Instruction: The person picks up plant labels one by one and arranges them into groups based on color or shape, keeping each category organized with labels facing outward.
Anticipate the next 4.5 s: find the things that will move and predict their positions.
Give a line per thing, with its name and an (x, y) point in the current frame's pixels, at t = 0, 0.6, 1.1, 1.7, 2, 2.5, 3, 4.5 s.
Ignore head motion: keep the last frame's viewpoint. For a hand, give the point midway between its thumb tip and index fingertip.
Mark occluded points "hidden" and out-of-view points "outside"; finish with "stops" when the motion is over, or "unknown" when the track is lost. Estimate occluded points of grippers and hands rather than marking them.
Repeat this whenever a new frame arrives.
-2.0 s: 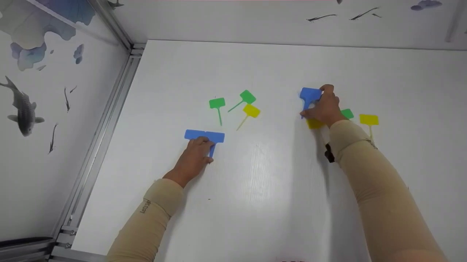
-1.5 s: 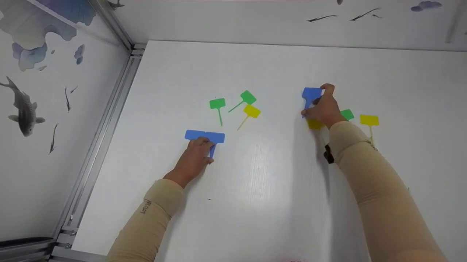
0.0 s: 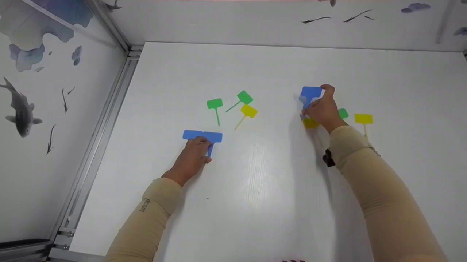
blue T-shaped plant label: (310, 95) (299, 102) (290, 109) (281, 114) (276, 117) (267, 123) (260, 126) (242, 136)
right hand: (315, 100) (306, 107) (297, 114) (287, 120) (283, 123) (274, 128) (266, 132) (249, 141)

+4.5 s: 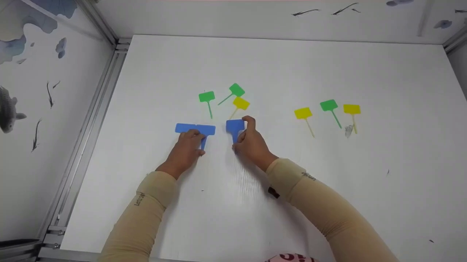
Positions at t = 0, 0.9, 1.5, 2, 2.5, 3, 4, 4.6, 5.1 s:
blue T-shaped plant label: (235, 128) (227, 131) (224, 132) stops
right hand: (242, 133) (233, 135) (230, 137) stops

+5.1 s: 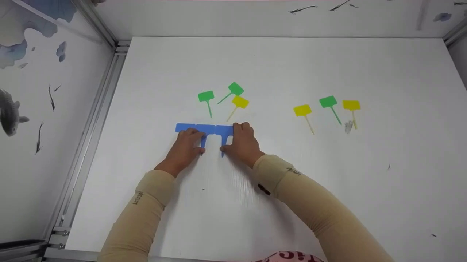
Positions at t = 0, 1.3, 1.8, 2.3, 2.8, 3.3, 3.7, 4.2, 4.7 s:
left hand: (210, 142) (207, 126) (200, 109) (202, 105) (208, 103) stops

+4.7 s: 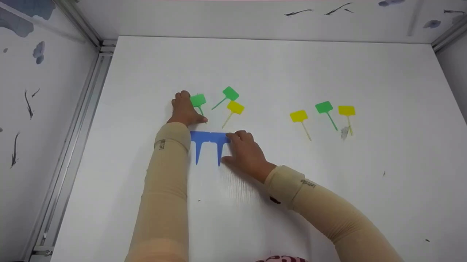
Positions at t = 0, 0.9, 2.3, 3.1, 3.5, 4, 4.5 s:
green plant label: (198, 102) (199, 100) (200, 98) (208, 103) (217, 108) (226, 119) (232, 127)
left hand: (203, 108) (203, 105) (202, 102) (210, 107) (218, 113) (226, 122) (232, 129)
right hand: (229, 148) (231, 147) (238, 145) (246, 141) (252, 139) (259, 138) (263, 137)

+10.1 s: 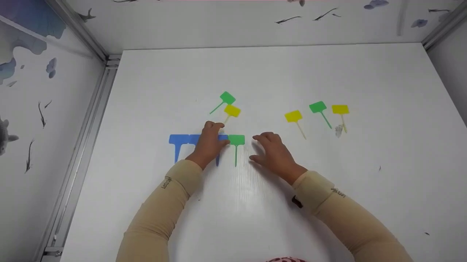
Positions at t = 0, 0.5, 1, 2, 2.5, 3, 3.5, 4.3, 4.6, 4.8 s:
left hand: (230, 133) (222, 121) (209, 108) (219, 101) (224, 101) stops
right hand: (256, 149) (245, 151) (243, 151) stops

